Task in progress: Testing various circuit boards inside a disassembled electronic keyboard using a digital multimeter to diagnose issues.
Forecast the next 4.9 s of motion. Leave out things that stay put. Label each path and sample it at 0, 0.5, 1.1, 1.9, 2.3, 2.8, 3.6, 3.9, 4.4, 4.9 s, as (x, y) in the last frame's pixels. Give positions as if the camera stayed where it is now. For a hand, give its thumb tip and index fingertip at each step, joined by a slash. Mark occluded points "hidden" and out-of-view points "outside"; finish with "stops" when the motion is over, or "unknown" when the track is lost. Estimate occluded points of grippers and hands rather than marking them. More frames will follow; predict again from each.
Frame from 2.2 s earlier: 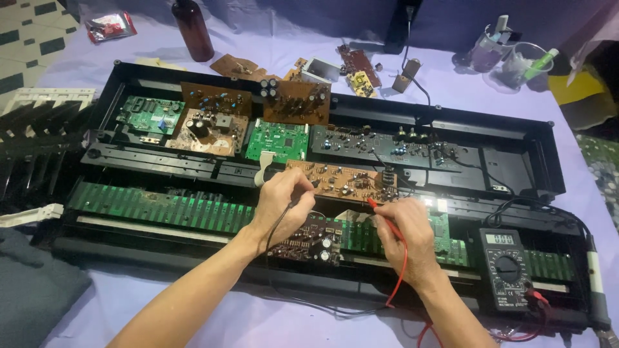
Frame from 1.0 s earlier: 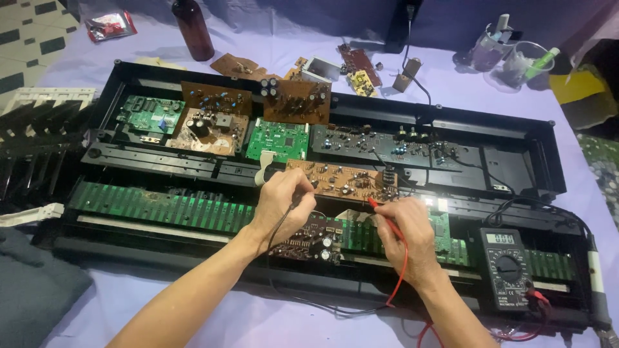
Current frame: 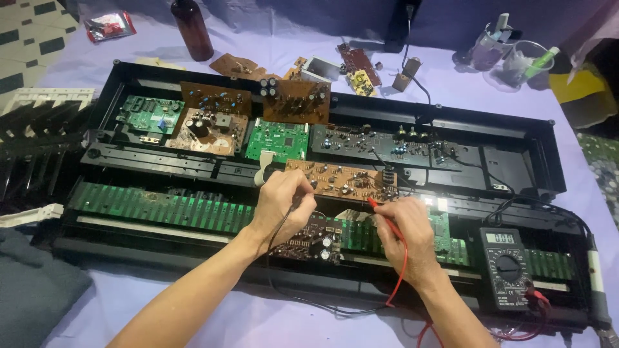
left hand: (308, 194)/(309, 195) (308, 194)/(309, 197) (310, 194)/(312, 197) (308, 194)/(309, 196) (310, 196)/(311, 197) (311, 197)/(312, 197) (315, 198)/(315, 199) stops

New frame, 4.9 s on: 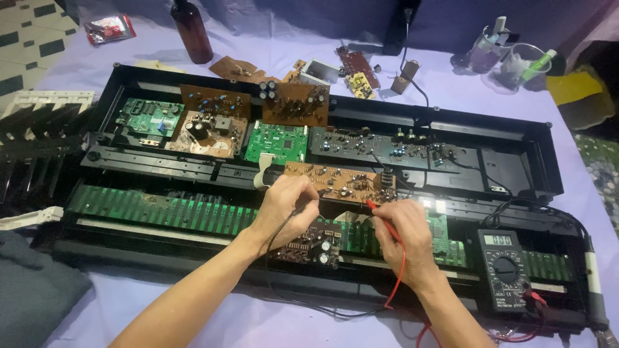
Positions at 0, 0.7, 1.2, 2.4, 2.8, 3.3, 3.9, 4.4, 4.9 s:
red multimeter probe: (384, 220) (384, 220) (384, 220) (391, 207) (348, 223) (345, 225) (345, 229) (370, 223) (387, 220)
black multimeter probe: (301, 205) (302, 206) (301, 207) (307, 209) (306, 210) (310, 212) (313, 214) (311, 212) (312, 208)
left hand: (318, 202)/(317, 202) (320, 203)/(318, 202) (318, 204)/(316, 204) (322, 208)/(320, 207) (318, 212)/(316, 207) (321, 214)/(319, 207) (326, 217)/(325, 211) (324, 214)/(322, 210) (327, 211)/(328, 207)
right hand: (374, 215)/(372, 211) (374, 215)/(371, 211) (374, 214)/(371, 211) (380, 217)/(375, 207) (328, 266)/(335, 239) (334, 260)/(337, 245) (333, 263)/(337, 252) (367, 238)/(360, 220) (381, 217)/(378, 211)

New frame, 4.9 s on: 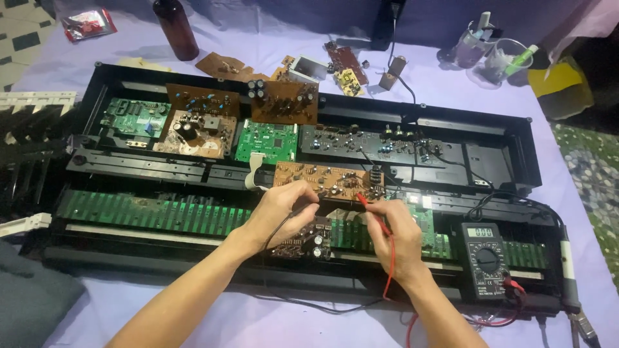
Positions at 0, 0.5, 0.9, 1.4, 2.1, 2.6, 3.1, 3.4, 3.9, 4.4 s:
red multimeter probe: (374, 215) (370, 219) (371, 217) (386, 213) (388, 211) (385, 216) (387, 217) (388, 218) (382, 220) (380, 218)
right hand: (368, 211)/(365, 205) (361, 215)/(360, 209) (360, 215)/(358, 207) (380, 207)/(377, 204) (382, 207)/(379, 203) (374, 209)/(372, 205) (376, 208)/(374, 205) (378, 208)/(376, 205) (371, 212)/(368, 209) (372, 212)/(367, 207)

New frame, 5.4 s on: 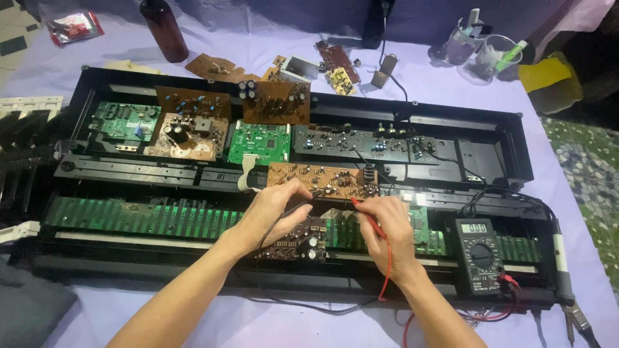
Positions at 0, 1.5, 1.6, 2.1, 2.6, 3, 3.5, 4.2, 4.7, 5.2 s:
right hand: (359, 212)/(354, 207) (361, 213)/(354, 206) (361, 212)/(355, 206) (361, 212)/(357, 206) (362, 210)/(357, 205) (364, 209)/(359, 206) (366, 210)/(361, 207) (364, 210)/(359, 206) (368, 209)/(363, 207) (371, 209)/(366, 208)

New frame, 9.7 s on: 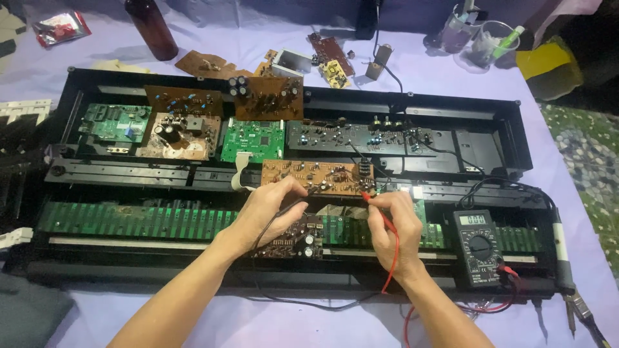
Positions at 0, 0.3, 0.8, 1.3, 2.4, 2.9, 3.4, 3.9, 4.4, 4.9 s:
red multimeter probe: (380, 213) (379, 213) (375, 211) (375, 210) (381, 212) (380, 211) (373, 205) stops
right hand: (373, 203)/(370, 202) (372, 203)/(368, 201) (368, 203)/(364, 201) (369, 202)/(363, 201) (374, 203)/(370, 201) (373, 202)/(369, 202) (364, 202)/(362, 194) stops

